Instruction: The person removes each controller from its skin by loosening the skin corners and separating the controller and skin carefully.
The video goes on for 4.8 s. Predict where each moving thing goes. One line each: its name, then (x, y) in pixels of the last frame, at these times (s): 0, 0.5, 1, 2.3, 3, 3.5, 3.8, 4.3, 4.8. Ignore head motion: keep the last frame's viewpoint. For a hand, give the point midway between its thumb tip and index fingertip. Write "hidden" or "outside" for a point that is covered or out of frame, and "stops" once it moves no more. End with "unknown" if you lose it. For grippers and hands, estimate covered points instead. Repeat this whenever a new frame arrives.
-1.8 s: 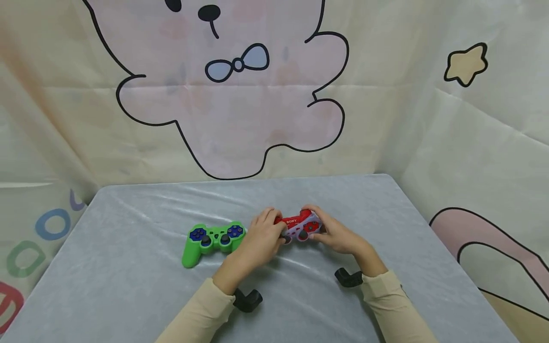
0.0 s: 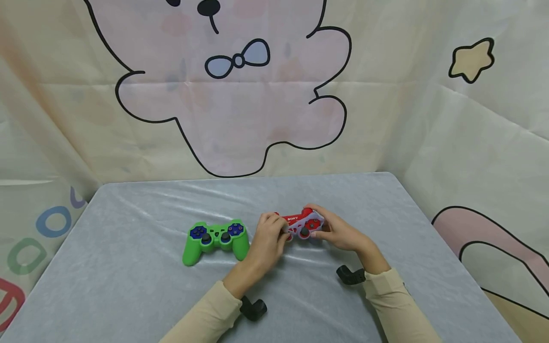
left hand: (293, 235) (288, 224) (276, 223) (277, 236) (284, 230) (284, 232) (284, 234) stops

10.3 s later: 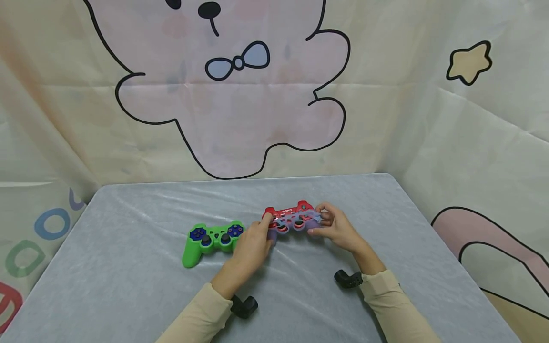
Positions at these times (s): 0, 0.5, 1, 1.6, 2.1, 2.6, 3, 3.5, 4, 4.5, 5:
left hand: (276, 233) (280, 231) (275, 221) (281, 220) (280, 223) (276, 216) (273, 218) (273, 216) (273, 213) (275, 214) (278, 217)

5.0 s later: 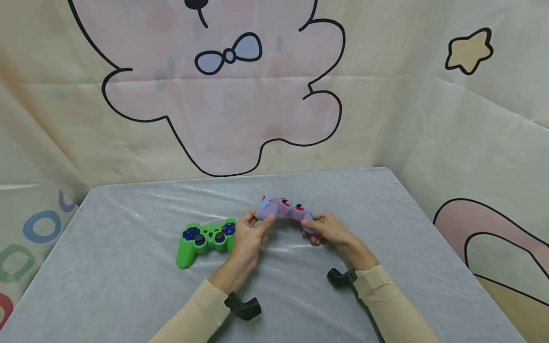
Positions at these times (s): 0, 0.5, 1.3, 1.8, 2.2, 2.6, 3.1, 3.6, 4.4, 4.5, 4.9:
translucent pale blue controller skin: (285, 211) (283, 213) (291, 212) stops
right hand: (308, 229) (307, 227) (309, 220) (312, 216) (313, 216) (314, 220) stops

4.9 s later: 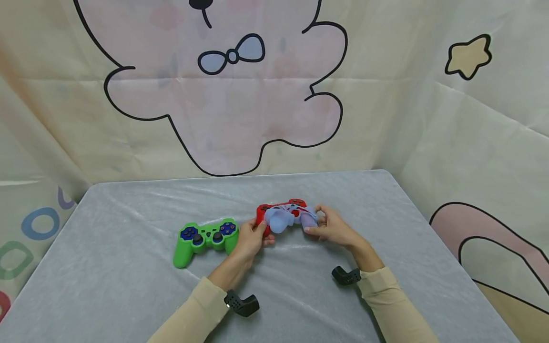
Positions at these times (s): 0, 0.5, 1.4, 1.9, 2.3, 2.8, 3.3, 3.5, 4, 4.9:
left hand: (270, 221) (270, 222) (265, 217) (272, 218) (277, 220) (280, 218) (274, 216) (279, 220) (287, 218) (285, 221)

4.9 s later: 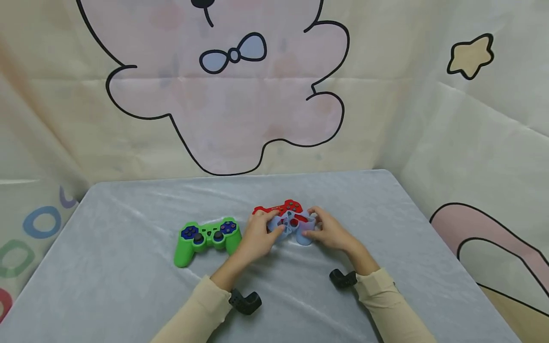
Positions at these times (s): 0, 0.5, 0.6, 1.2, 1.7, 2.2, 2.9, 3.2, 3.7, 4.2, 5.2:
left hand: (286, 220) (287, 218) (281, 211) (263, 211) (266, 210) (268, 213) (271, 213) (270, 212) (273, 213) (272, 214) (267, 214)
right hand: (308, 226) (307, 222) (306, 219) (305, 217) (304, 215) (306, 216) (309, 215) (307, 214) (309, 218) (307, 218) (311, 224)

